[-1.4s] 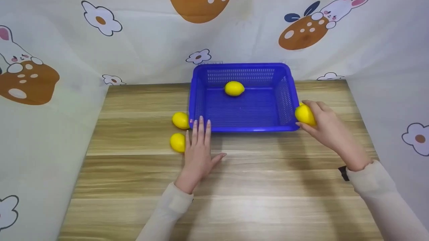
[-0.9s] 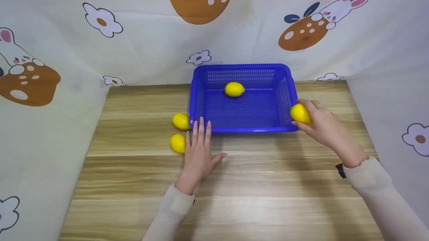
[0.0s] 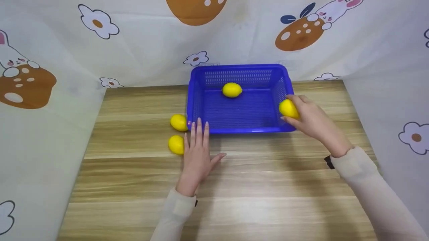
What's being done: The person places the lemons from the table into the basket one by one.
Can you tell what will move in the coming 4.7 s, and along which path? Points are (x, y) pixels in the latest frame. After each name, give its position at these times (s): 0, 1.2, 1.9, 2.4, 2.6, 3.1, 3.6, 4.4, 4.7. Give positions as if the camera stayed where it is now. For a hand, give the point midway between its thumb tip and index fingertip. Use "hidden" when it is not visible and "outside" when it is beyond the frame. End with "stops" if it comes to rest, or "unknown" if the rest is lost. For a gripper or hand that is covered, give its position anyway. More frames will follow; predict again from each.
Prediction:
yellow lemon: (289, 109) (279, 103) (272, 97) (261, 120) stops
right hand: (281, 109) (274, 104) (267, 99) (267, 98) (267, 99) (268, 100) (273, 103) (278, 108) (279, 110)

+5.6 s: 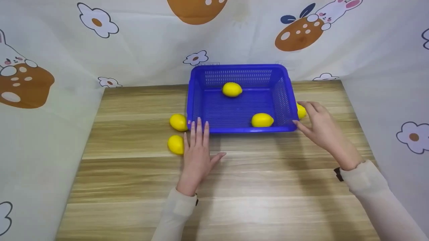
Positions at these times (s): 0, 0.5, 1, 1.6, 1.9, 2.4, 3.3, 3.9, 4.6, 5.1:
right hand: (294, 114) (301, 117) (302, 117) (302, 116) (302, 115) (299, 114) (292, 111) (291, 111) (291, 108) (293, 111)

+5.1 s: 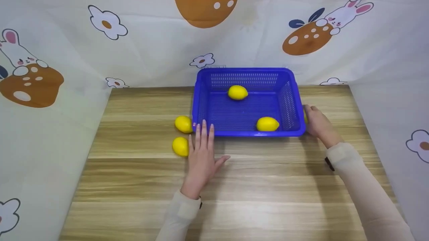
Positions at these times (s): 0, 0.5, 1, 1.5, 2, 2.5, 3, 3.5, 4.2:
yellow lemon: (306, 116) (308, 116) (311, 118) (313, 116) (315, 115) (318, 112) (319, 109) (318, 106) (312, 103)
right hand: (299, 116) (302, 116) (307, 118) (310, 116) (312, 115) (313, 113) (313, 109) (312, 106) (306, 104)

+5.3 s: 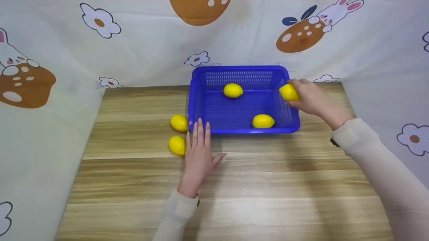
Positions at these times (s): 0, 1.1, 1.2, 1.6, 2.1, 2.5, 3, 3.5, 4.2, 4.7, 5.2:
yellow lemon: (290, 92) (276, 83) (276, 82) (275, 83) (213, 116) stops
right hand: (285, 95) (272, 87) (272, 87) (272, 83) (272, 84) (273, 85) (275, 87) (278, 90) (282, 95) (284, 101) (285, 108)

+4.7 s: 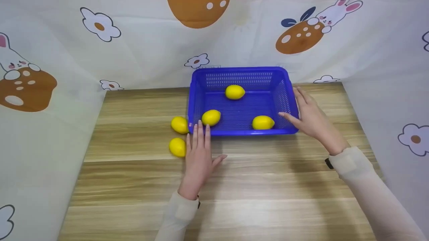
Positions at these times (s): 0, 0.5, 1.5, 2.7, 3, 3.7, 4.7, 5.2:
right hand: (284, 102) (285, 109) (284, 120) unknown

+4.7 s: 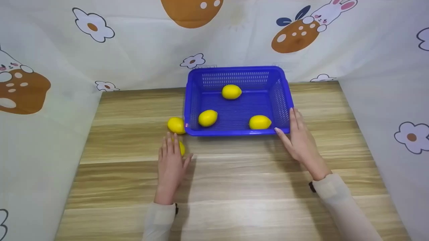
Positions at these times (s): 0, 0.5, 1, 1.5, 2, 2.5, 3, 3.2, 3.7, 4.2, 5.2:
yellow lemon: (180, 149) (180, 149) (180, 149) (177, 150) (176, 150) (177, 148) (178, 149) (177, 149) (180, 155) (174, 163) (177, 159)
left hand: (181, 145) (180, 145) (178, 147) (175, 149) (172, 150) (173, 149) (174, 148) (174, 149) (176, 149) (179, 159) (179, 158)

